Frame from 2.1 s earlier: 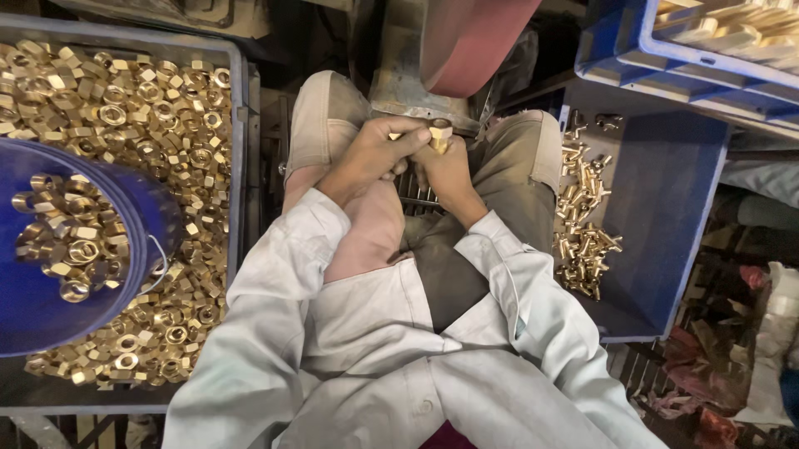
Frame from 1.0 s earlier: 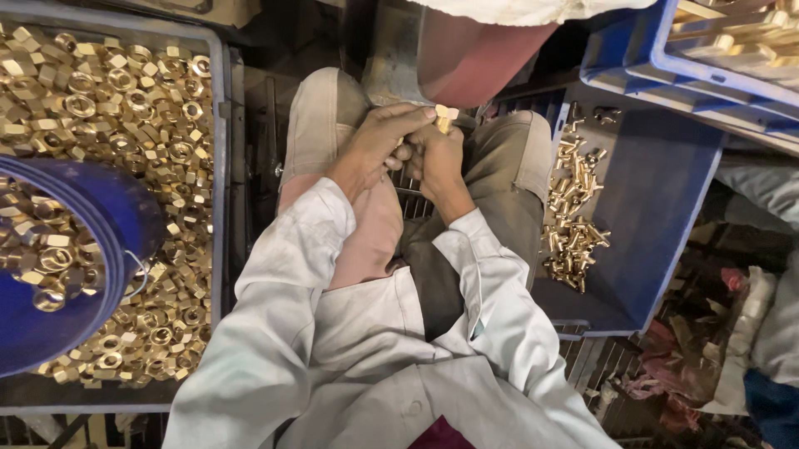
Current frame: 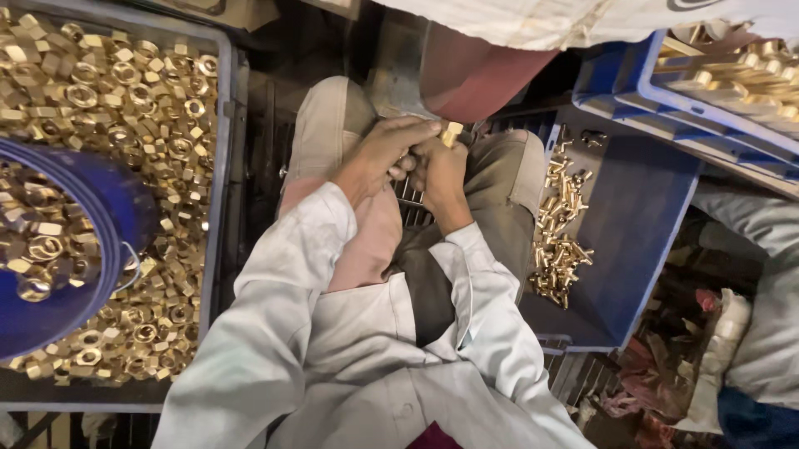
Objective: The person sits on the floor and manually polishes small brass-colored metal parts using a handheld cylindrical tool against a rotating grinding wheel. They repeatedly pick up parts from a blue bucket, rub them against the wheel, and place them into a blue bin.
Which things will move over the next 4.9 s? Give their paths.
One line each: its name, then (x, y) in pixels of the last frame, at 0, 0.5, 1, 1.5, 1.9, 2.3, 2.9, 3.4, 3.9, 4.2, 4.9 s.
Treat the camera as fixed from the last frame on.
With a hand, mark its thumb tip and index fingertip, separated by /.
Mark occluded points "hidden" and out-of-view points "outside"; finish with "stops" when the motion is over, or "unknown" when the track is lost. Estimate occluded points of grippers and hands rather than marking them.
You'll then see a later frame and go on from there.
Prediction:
brass cylindrical holder tool: (448, 140) (450, 140) (443, 136) (455, 229) (455, 224) (426, 222) (431, 217) (438, 207) (444, 199) (447, 194) (453, 139)
brass hex nut: (454, 128) (456, 128) (448, 126) (457, 241) (459, 230) (382, 249) hidden hidden hidden hidden hidden
brass hex nut: hidden hidden hidden hidden hidden hidden hidden (433, 204) (432, 207) (450, 183) (457, 125)
left hand: (434, 125)/(439, 133) (434, 125)/(443, 131) (430, 123)/(436, 133) (417, 209)/(428, 180) (419, 232)/(428, 191) (391, 275)/(375, 230) (111, 322)/(87, 282) (442, 184)/(448, 169) (441, 187)/(446, 166) (435, 186)/(449, 171) (440, 121)/(447, 127)
right hand: (422, 141)/(426, 150) (423, 140)/(430, 151) (420, 140)/(426, 148) (428, 200)/(441, 213) (425, 198)/(438, 213) (397, 209)/(413, 214) (403, 205)/(419, 215) (414, 202)/(422, 202) (407, 212)/(406, 208) (422, 184)/(423, 186) (429, 130)/(423, 137)

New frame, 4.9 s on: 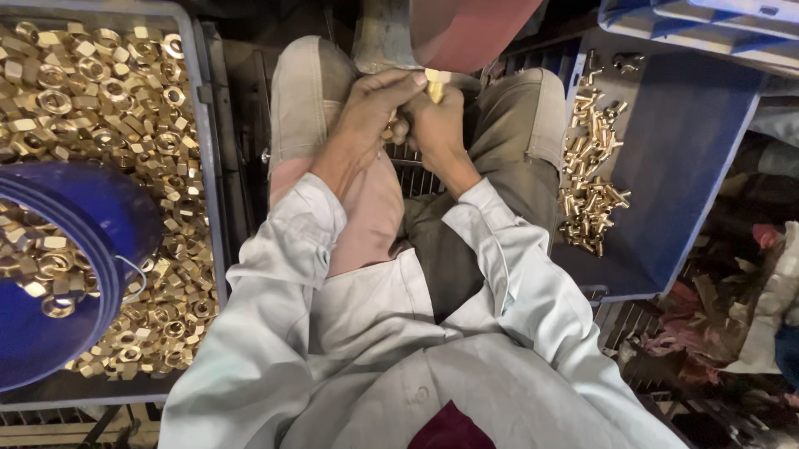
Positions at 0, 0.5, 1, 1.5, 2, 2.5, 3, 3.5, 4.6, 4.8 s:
brass cylindrical holder tool: (436, 94) (443, 98) (441, 94) (426, 98) (436, 227) (417, 242) (419, 178) (438, 159) (413, 144) (410, 146)
brass hex nut: (437, 77) (444, 81) (443, 78) (426, 82) (446, 240) (415, 248) outside hidden hidden hidden
left hand: (417, 74)/(427, 81) (423, 79)/(432, 94) (420, 78)/(430, 86) (411, 92)/(422, 93) (441, 300)/(420, 228) (430, 269)/(412, 223) (46, 310)/outside (303, 165)/(316, 169) (412, 148)/(412, 105) (399, 139)/(398, 118)
right hand: (408, 87)/(402, 96) (413, 97)/(407, 104) (411, 94)/(403, 98) (403, 102)/(396, 107) (399, 202)/(410, 214) (353, 219)/(374, 223) (388, 174)/(410, 189) (410, 161)/(429, 173) (412, 163)/(415, 145) (408, 163)/(413, 142)

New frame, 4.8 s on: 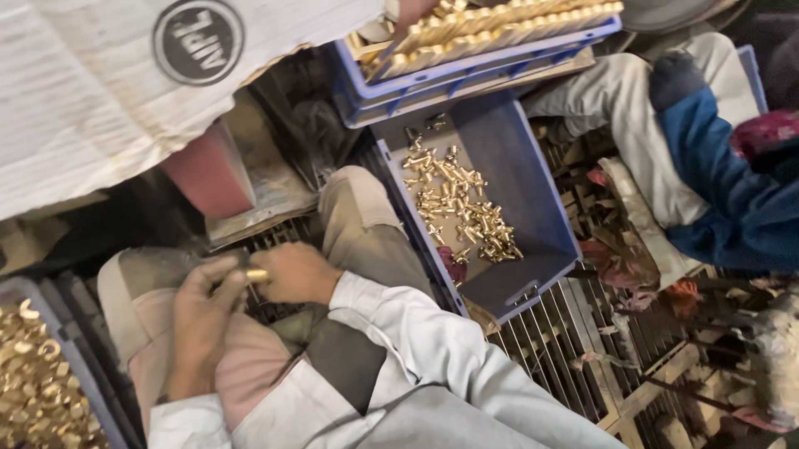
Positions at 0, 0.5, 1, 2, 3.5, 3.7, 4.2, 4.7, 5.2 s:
brass cylindrical holder tool: (257, 276) (250, 280) (247, 279) (256, 241) (245, 218) (239, 220) (246, 219) (246, 220) (255, 257)
brass hex nut: hidden hidden hidden (247, 232) (239, 210) (234, 213) (241, 211) (242, 210) (243, 250)
left hand: (243, 277)/(237, 261) (236, 273)/(238, 260) (232, 271)/(231, 259) (226, 240)/(241, 230) (217, 218)/(229, 221) (216, 220)/(228, 222) (220, 218)/(235, 219) (221, 221)/(235, 221) (215, 270)/(222, 260)
right hand: (262, 290)/(259, 272) (259, 291)/(255, 277) (251, 291)/(249, 275) (229, 254)/(232, 257) (225, 234)/(232, 239) (222, 236)/(228, 241) (229, 235)/(236, 237) (229, 237)/(238, 240) (223, 270)/(226, 274)

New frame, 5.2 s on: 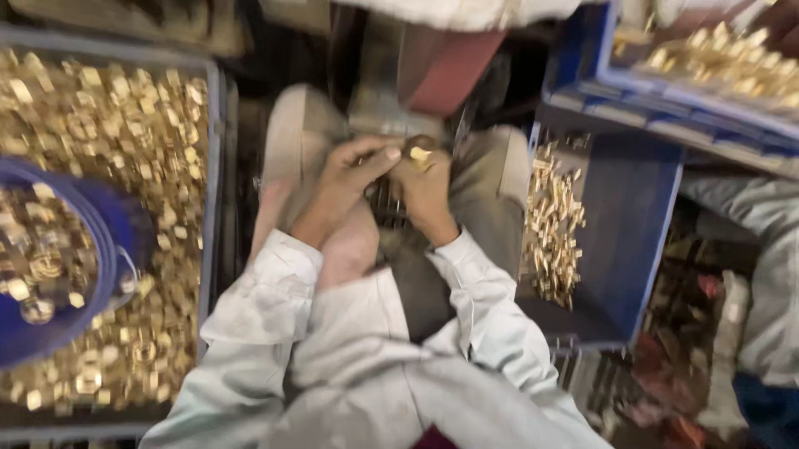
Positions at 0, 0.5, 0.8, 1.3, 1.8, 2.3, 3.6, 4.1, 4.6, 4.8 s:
brass cylindrical holder tool: (424, 165) (433, 274) (410, 280) (395, 228) (404, 203) hidden hidden (424, 169) (422, 132) (411, 125)
brass hex nut: (421, 152) (438, 279) (403, 285) (166, 261) hidden hidden hidden hidden hidden hidden
brass hex nut: hidden hidden hidden hidden (197, 260) hidden (407, 202) (423, 160) (422, 121) (411, 116)
left hand: (392, 155)/(398, 150) (443, 327)/(425, 251) (423, 305)/(405, 255) (207, 260)/(158, 238) (226, 232)/(210, 216) (413, 191)/(425, 170) (414, 182)/(425, 169) (409, 171)/(426, 153) (402, 122)/(416, 122) (393, 115)/(402, 120)
right hand: (392, 158)/(393, 163) (385, 241)/(403, 252) (366, 242)/(381, 252) (364, 223)/(380, 232) (373, 205)/(390, 220) (403, 199)/(406, 198) (386, 209)/(392, 209) (395, 173)/(399, 178) (396, 135)/(402, 141) (388, 132)/(397, 139)

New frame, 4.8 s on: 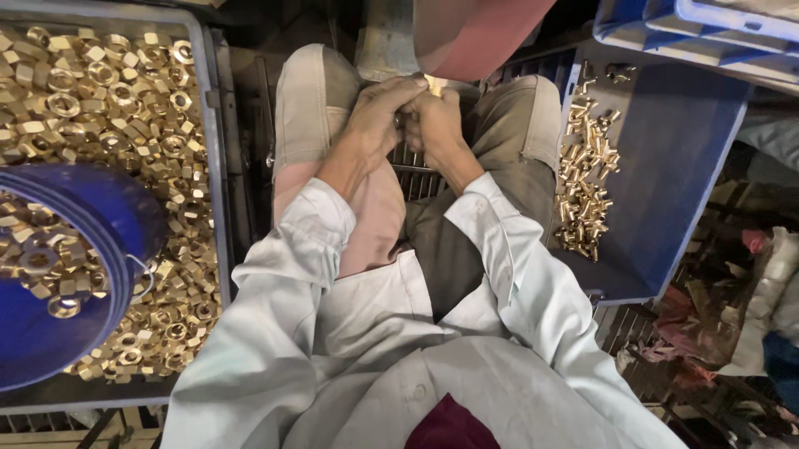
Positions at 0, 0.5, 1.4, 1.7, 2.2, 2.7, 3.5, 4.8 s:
brass cylindrical holder tool: (436, 92) (438, 99) hidden hidden (472, 280) (455, 260) hidden (439, 175)
brass hex nut: (436, 82) (439, 87) (430, 87) (433, 133) (474, 281) (449, 269) (405, 274) hidden
left hand: (416, 84)/(426, 88) (416, 85)/(426, 95) (409, 86)/(421, 92) (413, 144)/(424, 132) (479, 337)/(477, 283) (468, 297)/(457, 247) (423, 281)/(397, 239) (204, 146)/(178, 128)
right hand: (409, 102)/(419, 110) (407, 107)/(417, 115) (404, 106)/(410, 113) (401, 142)/(402, 141) (413, 250)/(428, 251) (407, 242)/(417, 242) (392, 228)/(404, 225) (403, 178)/(417, 193)

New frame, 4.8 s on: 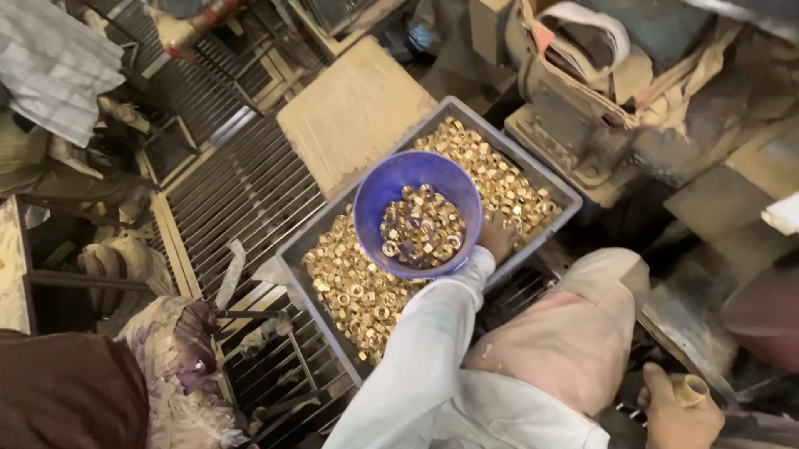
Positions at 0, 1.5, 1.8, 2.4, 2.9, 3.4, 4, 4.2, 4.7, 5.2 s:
brass cylindrical holder tool: (690, 392) (694, 387) (700, 390) (697, 389) (683, 380) (671, 366) (675, 372) (687, 372) (675, 394) (681, 391)
handful of brass hex nuts: hidden hidden hidden hidden (498, 224) (516, 213) (529, 206) (593, 319) (650, 367) (651, 365)
brass hex nut: hidden hidden hidden hidden hidden hidden hidden (645, 310) (681, 381) (688, 378)
left hand: (513, 238)/(510, 221) (521, 245)/(512, 234) (519, 245)/(510, 236) (525, 238)/(515, 234) (494, 197)/(505, 203) (506, 184)/(519, 192) (550, 207)/(551, 202) (630, 296)/(642, 308) (694, 367)/(707, 378) (696, 360)/(703, 372)
right hand: (650, 365)/(654, 386) (654, 367)/(660, 385) (660, 367)/(666, 388) (657, 368)/(661, 387) (644, 361)/(653, 380) (634, 349)/(645, 367) (640, 352)/(647, 372) (650, 355)/(654, 366) (654, 378)/(671, 376) (655, 370)/(665, 371)

